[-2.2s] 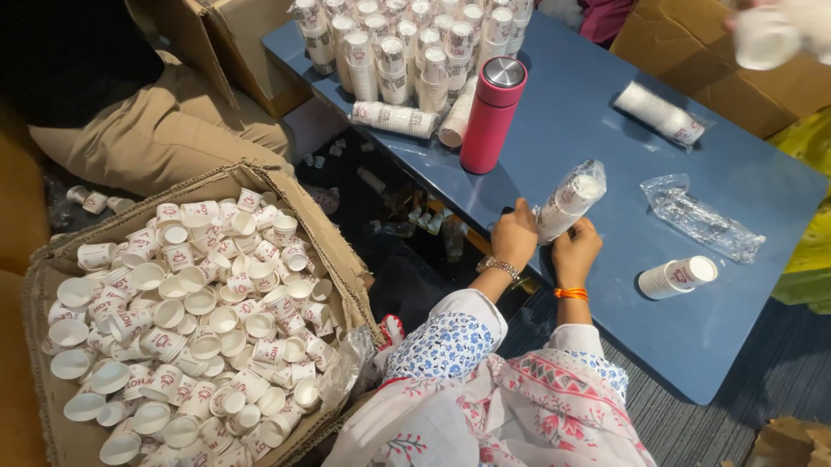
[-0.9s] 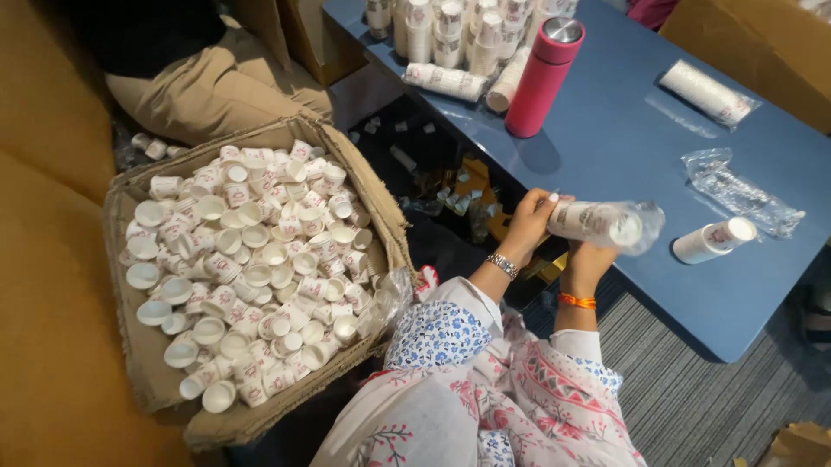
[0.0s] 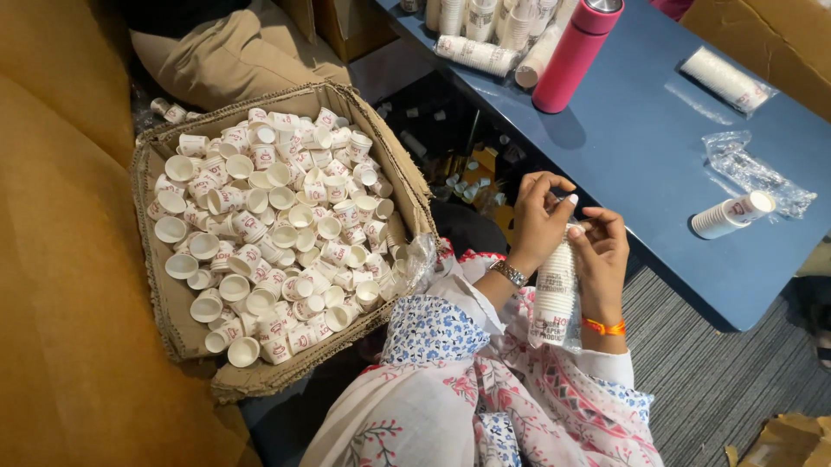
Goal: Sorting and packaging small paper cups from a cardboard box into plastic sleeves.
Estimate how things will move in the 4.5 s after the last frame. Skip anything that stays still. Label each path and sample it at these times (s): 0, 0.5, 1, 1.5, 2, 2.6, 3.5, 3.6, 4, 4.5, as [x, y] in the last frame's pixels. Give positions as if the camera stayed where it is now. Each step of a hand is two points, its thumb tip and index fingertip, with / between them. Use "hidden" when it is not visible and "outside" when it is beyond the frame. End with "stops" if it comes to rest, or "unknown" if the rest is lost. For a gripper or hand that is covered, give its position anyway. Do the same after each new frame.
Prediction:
stack of paper cups in a clear plastic sleeve: [556, 288] [579, 274] [662, 138] [660, 126] stops
tall stack of nested paper cups: hidden hidden hidden hidden hidden [342, 261] [338, 261] [338, 263] [324, 264] [349, 269]
left hand: [574, 193]/[567, 186] [572, 209]/[567, 202] [343, 229]/[342, 222] [352, 264]/[339, 238] [352, 277]/[341, 251] [351, 264]/[339, 246] [350, 265]/[331, 245] [350, 267]/[333, 247] [341, 261]/[323, 246] [341, 265]/[339, 249]
right hand: [572, 229]/[586, 212] [565, 248]/[575, 224] [614, 156]/[645, 149] [617, 189]/[641, 178] [355, 274]/[338, 249] [374, 269]/[367, 253] [377, 256]/[373, 247] [371, 257]/[374, 246] [365, 244]/[357, 235] [361, 263]/[347, 261]

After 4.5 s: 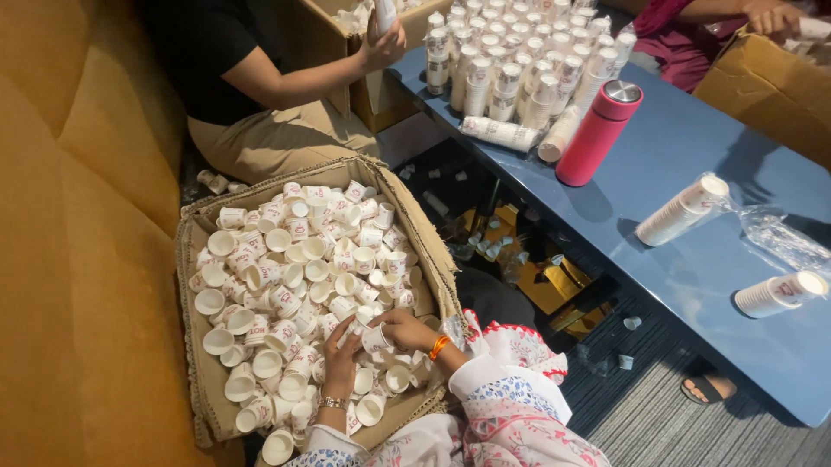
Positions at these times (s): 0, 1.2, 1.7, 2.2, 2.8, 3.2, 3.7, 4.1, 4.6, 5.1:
tall stack of nested paper cups: [369, 337] [371, 335] [375, 341] [376, 338] [373, 334] [367, 331] [366, 327] [350, 321] [370, 338] [372, 337]
left hand: [362, 333]/[360, 315] [383, 340]/[379, 320] [387, 350]/[387, 333] [393, 346]/[377, 326] [383, 339]/[369, 318] [380, 333]/[365, 317] [375, 329]/[362, 316] [357, 326]/[343, 313] [379, 349]/[373, 312] [389, 353]/[376, 318]
right hand: [382, 331]/[368, 329] [393, 317]/[392, 309] [377, 335]/[370, 324] [376, 317]/[377, 312] [408, 374]/[393, 342] [404, 351]/[396, 332] [405, 366]/[396, 337] [389, 330]/[396, 323] [374, 327]/[380, 323] [372, 319]/[365, 312]

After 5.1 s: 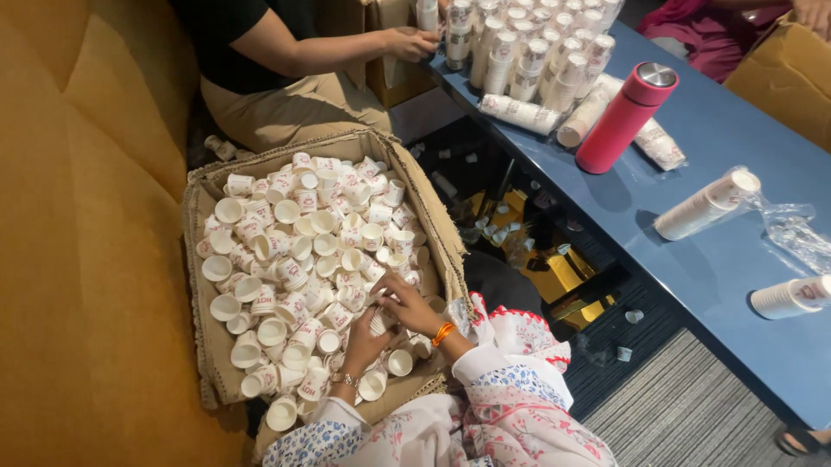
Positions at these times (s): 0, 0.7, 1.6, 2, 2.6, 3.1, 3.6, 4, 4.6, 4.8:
tall stack of nested paper cups: [380, 319] [360, 311] [382, 308] [374, 313] [374, 316] [372, 305] [390, 285] [381, 311] stops
left hand: [395, 337]/[385, 301] [375, 310]/[360, 291] [391, 330]/[374, 292] [385, 323]/[371, 295] [389, 324]/[368, 291] [381, 322]/[349, 278] [352, 317]/[332, 295] [336, 298]/[330, 279] [351, 321]/[360, 303] [351, 330]/[358, 303]
right hand: [382, 301]/[375, 294] [404, 364]/[377, 329] [391, 311]/[385, 287] [385, 301]/[393, 271] [375, 299]/[378, 288] [373, 321]/[373, 296] [387, 302]/[387, 267] [386, 332]/[378, 291] stops

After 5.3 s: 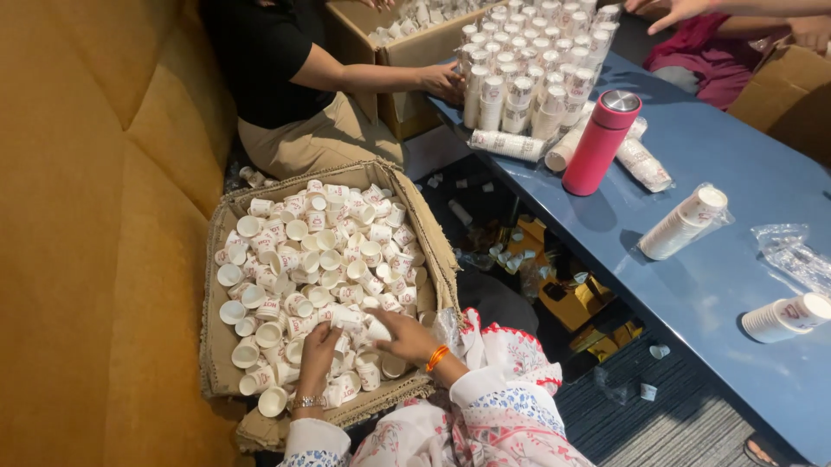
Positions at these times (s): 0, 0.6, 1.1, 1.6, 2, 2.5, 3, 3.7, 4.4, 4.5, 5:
tall stack of nested paper cups: [373, 327] [368, 330] [359, 316] [363, 304] [369, 288] [369, 304] [365, 329] [366, 315] [369, 334] [365, 333] [365, 344]
left hand: [339, 327]/[345, 325] [359, 321]/[358, 319] [360, 320]/[341, 303] [366, 303]/[376, 261] [322, 229]/[293, 193] [317, 280]/[310, 242] [370, 333]/[373, 307] [299, 258]/[289, 244] [364, 326]/[366, 314] [358, 321]/[360, 318] [331, 345]/[347, 341]
right hand: [375, 345]/[366, 306] [368, 353]/[368, 301] [370, 341]/[370, 303] [380, 332]/[378, 300] [383, 320]/[385, 293] [384, 327]/[383, 298] [376, 355]/[369, 310] [373, 346]/[374, 312] [374, 367]/[381, 335] [371, 367]/[373, 330] [370, 358]/[367, 312]

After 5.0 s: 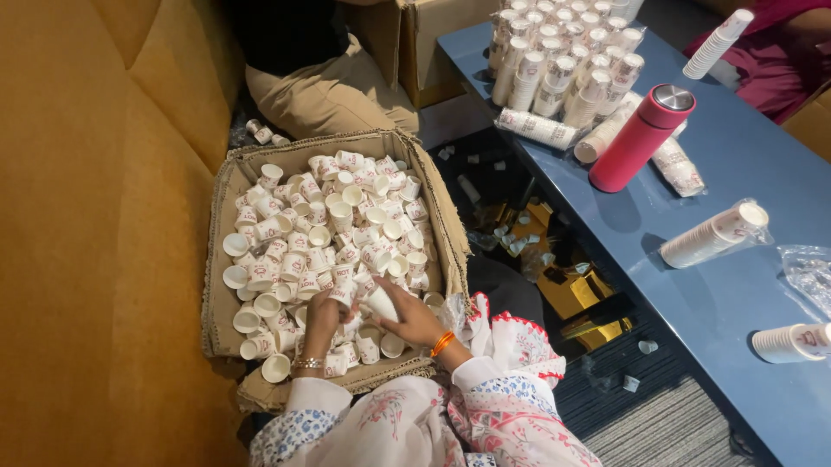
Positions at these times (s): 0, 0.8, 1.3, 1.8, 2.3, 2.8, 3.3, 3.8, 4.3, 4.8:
tall stack of nested paper cups: [382, 304] [397, 287] [697, 289] [737, 283] stops
short stack of nested paper cups: hidden hidden hidden hidden hidden [386, 292] [394, 291] [395, 301] [403, 294] [396, 295]
left hand: [337, 300]/[353, 298] [373, 286]/[386, 290] [397, 288]/[394, 283] [399, 322]/[399, 297] [397, 329]/[386, 313] [380, 296]/[387, 291] [357, 287]/[374, 286] [382, 297]/[395, 305] [384, 300]/[387, 298] [382, 292]/[390, 285]
right hand: [379, 317]/[379, 272] [411, 304]/[404, 275] [656, 281]/[693, 282] [670, 313]/[689, 319] [398, 327]/[379, 290] [385, 298]/[386, 278] [393, 297]/[391, 274] [390, 311]/[384, 283] [392, 305]/[393, 280] [390, 311]/[385, 278]

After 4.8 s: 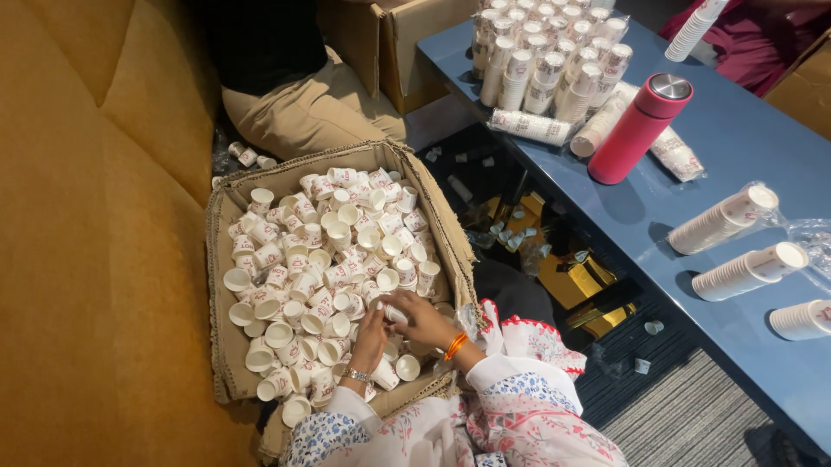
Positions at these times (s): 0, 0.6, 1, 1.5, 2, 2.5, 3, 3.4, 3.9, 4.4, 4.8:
short stack of nested paper cups: [395, 313] [592, 278] [781, 250] [776, 249] hidden hidden hidden hidden hidden hidden hidden
small white printed paper cup: hidden hidden [410, 335] [401, 319] hidden hidden hidden hidden hidden hidden hidden
left hand: [381, 308]/[389, 300] [410, 336]/[415, 329] [417, 347]/[414, 326] [411, 330]/[403, 310] [392, 339]/[381, 306] [385, 326]/[377, 312] [391, 336]/[394, 308] [399, 342]/[400, 315] [405, 336]/[401, 300] [392, 324]/[380, 294] [391, 309]/[394, 289]
right hand: [391, 329]/[382, 296] [576, 278]/[604, 265] [751, 264]/[792, 251] [498, 287]/[501, 281] [414, 346]/[403, 330] [408, 345]/[397, 335] [406, 341]/[403, 330] [405, 326]/[397, 313] [425, 357]/[412, 329] outside [820, 315]/outside

